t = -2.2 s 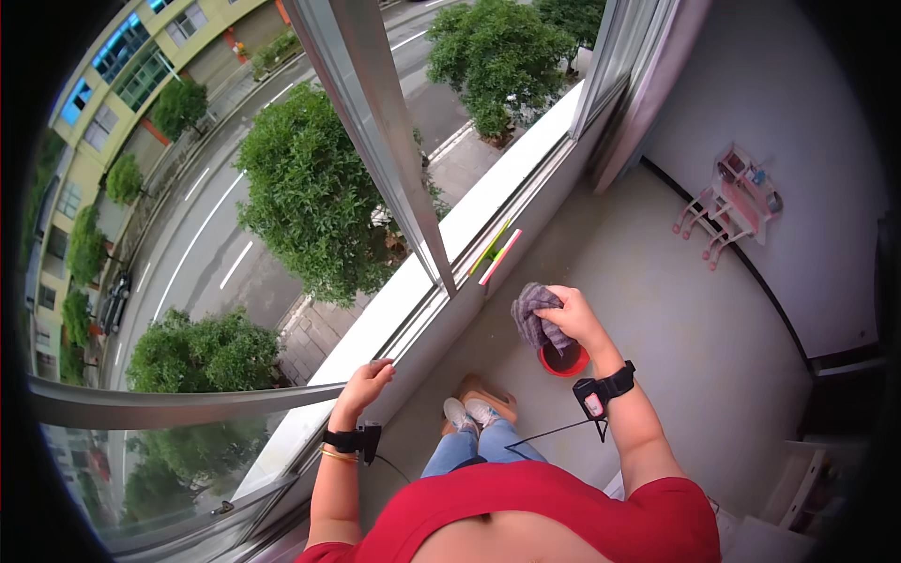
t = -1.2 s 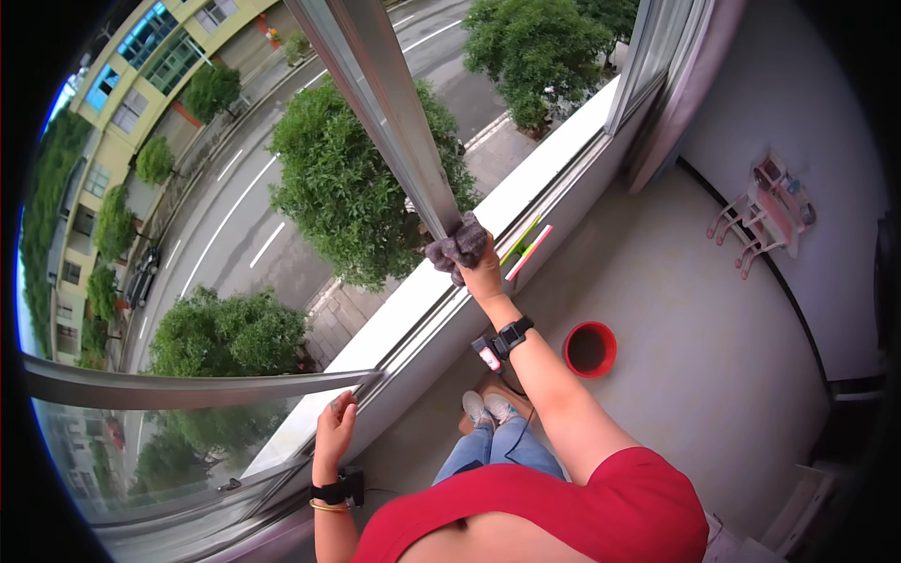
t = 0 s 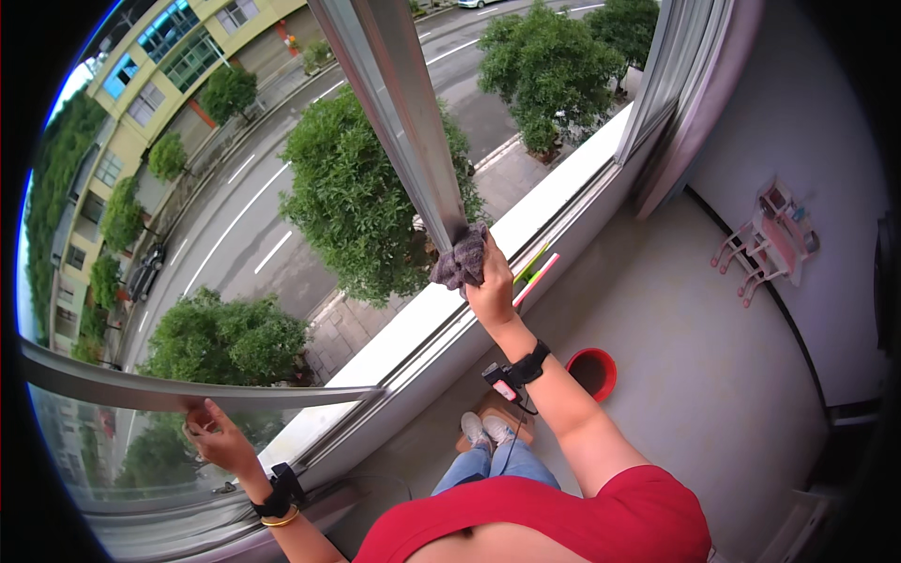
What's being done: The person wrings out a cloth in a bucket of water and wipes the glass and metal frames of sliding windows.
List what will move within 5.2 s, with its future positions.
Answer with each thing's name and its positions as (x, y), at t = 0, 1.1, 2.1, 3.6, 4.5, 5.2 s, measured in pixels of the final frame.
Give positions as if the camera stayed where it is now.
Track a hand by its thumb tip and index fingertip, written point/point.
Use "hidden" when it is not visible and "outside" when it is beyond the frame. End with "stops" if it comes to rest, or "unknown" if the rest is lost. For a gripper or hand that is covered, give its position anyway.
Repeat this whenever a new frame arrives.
purple striped cloth: (459, 260) (373, 87) hidden hidden (539, 354) (468, 366)
sliding window pane with metal frame: (169, 443) (94, 426) (45, 268) (93, 263) (195, 371) (211, 399)
left hand: (205, 402)/(197, 409) (237, 365)/(227, 374) (309, 265)/(299, 282) (330, 254)/(331, 257) (317, 246)/(317, 243) (396, 353)/(395, 330)
right hand: (466, 262)/(476, 231) (394, 68)/outside unknown

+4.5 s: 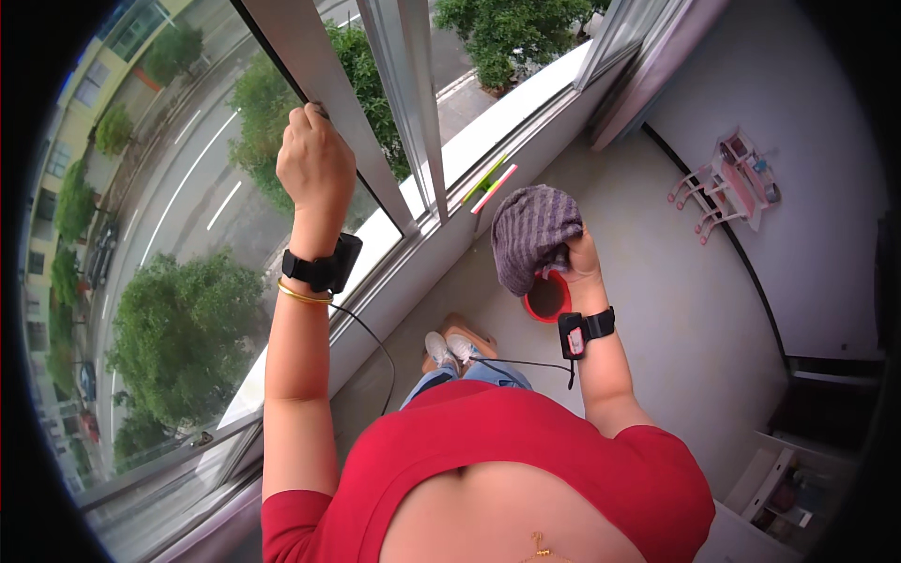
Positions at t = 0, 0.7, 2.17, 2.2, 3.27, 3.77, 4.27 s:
purple striped cloth: (534, 235) (471, 242) (317, 406) (316, 405) (296, 484) (317, 437) (307, 433)
sliding window pane with metal frame: (190, 246) (214, 269) (207, 419) stops
left hand: (322, 123)/(323, 119) (401, 228)/(400, 204) (348, 446)/(332, 425) (348, 445)/(335, 426) (272, 505)/(260, 482) (287, 486)/(288, 463) (326, 443)/(320, 423)
right hand: (553, 228)/(546, 207) (512, 218)/(482, 203) (292, 366)/(288, 387) (289, 366)/(284, 388) (356, 426)/(297, 412) (263, 417)/(270, 442) (255, 424)/(264, 438)

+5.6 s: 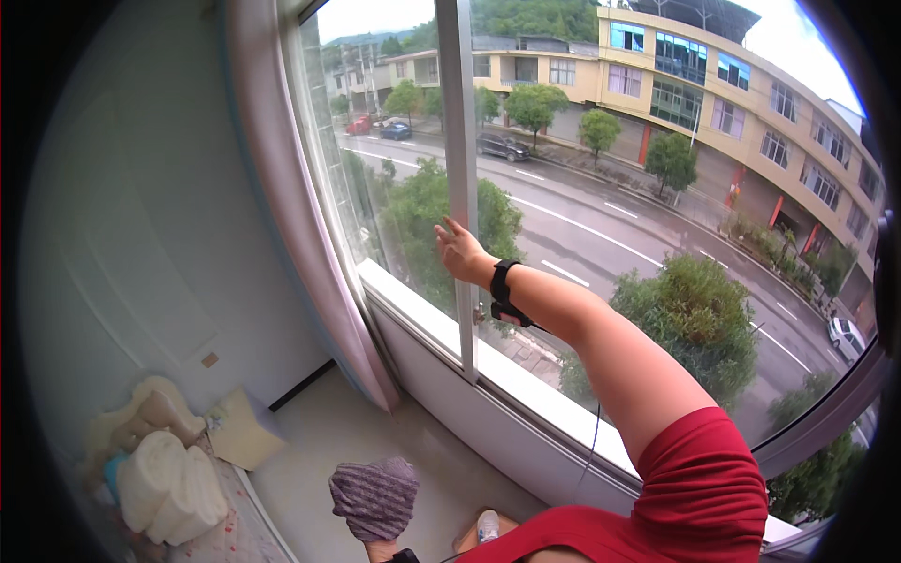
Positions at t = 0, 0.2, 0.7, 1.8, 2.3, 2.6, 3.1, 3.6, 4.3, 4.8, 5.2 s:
purple striped cloth: (374, 498) (371, 514) (427, 469) (699, 339) (592, 333) (573, 368) (633, 409) (592, 374) (622, 328) (648, 286) (674, 212)
sliding window pane with metal frame and latch: (391, 169) (397, 162) (425, 172) (504, 229) (516, 223) (520, 229) (522, 241) (548, 225) (543, 198) (551, 191) (547, 162)
left hand: (370, 484)/(367, 472) (373, 492)/(370, 482) (418, 460)/(411, 448) (556, 290)/(564, 257) (555, 310)/(578, 282) (552, 308)/(570, 274) (558, 315)/(574, 285) (574, 327)/(603, 286) (575, 334)/(601, 305) (566, 291)/(587, 280) (559, 304)/(585, 284)
right hand: (453, 261)/(449, 249) (463, 255)/(462, 247) (487, 282)/(489, 275) (707, 347)/(731, 312) (578, 344)/(599, 318) (559, 376)/(576, 352) (655, 401)/(643, 386) (585, 379)/(605, 355) (600, 341)/(613, 312) (629, 304)/(643, 265) (656, 229)/(677, 182)

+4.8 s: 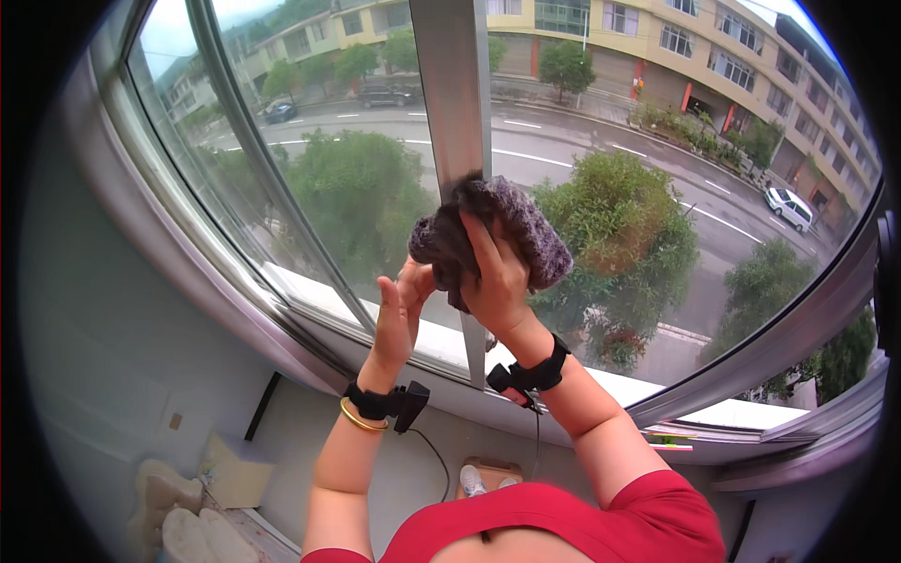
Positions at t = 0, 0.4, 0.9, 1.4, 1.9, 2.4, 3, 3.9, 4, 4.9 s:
purple striped cloth: (486, 232) (471, 137) (455, 107) (449, 122) (466, 237) (507, 96) (526, 151) outside hidden hidden
sliding window pane with metal frame and latch: (338, 162) (330, 132) (300, 110) (285, 98) (303, 112) (315, 96) (320, 65) (329, 54) (331, 49) (349, 63)
left hand: (379, 275)/(421, 241) (377, 291)/(418, 248) (382, 295)/(409, 250) (386, 293)/(402, 253) (392, 287)/(409, 253) (450, 301)/(440, 249) (462, 310)/(458, 253) (484, 288)/(485, 253) (486, 287)/(489, 252) (495, 286)/(492, 248)
right hand: (473, 258)/(463, 212) (458, 165)/(457, 97) (446, 146)/(437, 75) (423, 139)/(421, 86) (449, 258)/(441, 222) (488, 111)/(486, 40) (498, 161)/(503, 111) unknown

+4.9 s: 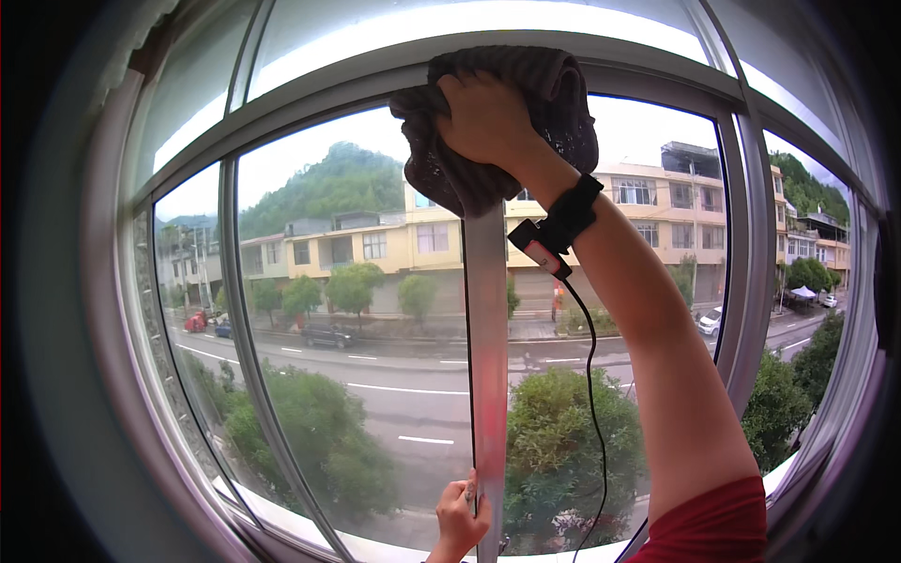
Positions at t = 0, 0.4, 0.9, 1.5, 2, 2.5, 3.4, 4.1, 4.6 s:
purple striped cloth: (496, 127) (489, 312) (513, 374) (605, 311) (588, 352) (604, 473) (679, 504) (655, 546) outside
sliding window pane with metal frame and latch: (352, 331) (352, 341) (365, 366) (416, 316) (432, 324) (546, 479) stops
left hand: (481, 496)/(475, 470) (480, 500)/(478, 470) (494, 502)/(501, 465) (571, 508)/(577, 473) (586, 513)/(593, 482) (503, 525)/(517, 518) (637, 521)/(662, 495) (615, 543)/(616, 534) outside
right hand: (441, 115)/(447, 89) (450, 318)/(447, 286) (481, 396)/(473, 354) (570, 315)/(568, 269) (558, 372)/(545, 331) (598, 471)/(595, 449) (678, 512)/(668, 500) unknown

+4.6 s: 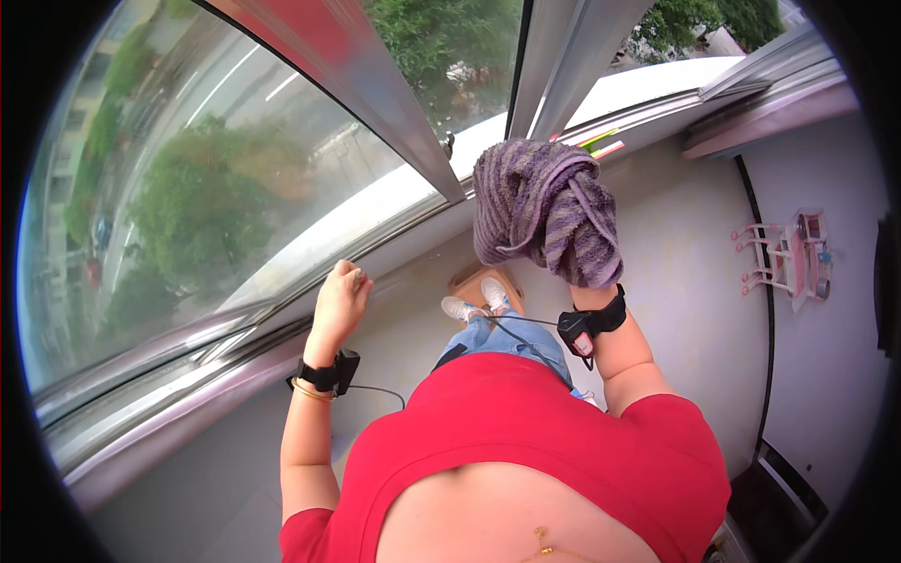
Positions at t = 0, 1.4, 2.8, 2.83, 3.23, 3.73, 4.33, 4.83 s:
purple striped cloth: (545, 211) (436, 180) (455, 163) (455, 162) (456, 166) (460, 173) (450, 170) (469, 207)
left hand: (366, 298)/(370, 276) (379, 190)/(326, 127) (377, 180)/(320, 129) (378, 180)/(322, 128) (383, 174)/(330, 121) (377, 173)/(327, 123) (387, 180)/(324, 122) (380, 174)/(318, 122)
right hand: (532, 208)/(539, 173) (436, 191)/(445, 148) (445, 174)/(455, 144) (445, 173)/(454, 142) (444, 176)/(452, 145) (455, 177)/(463, 151) (444, 175)/(454, 138) (472, 202)/(477, 181)

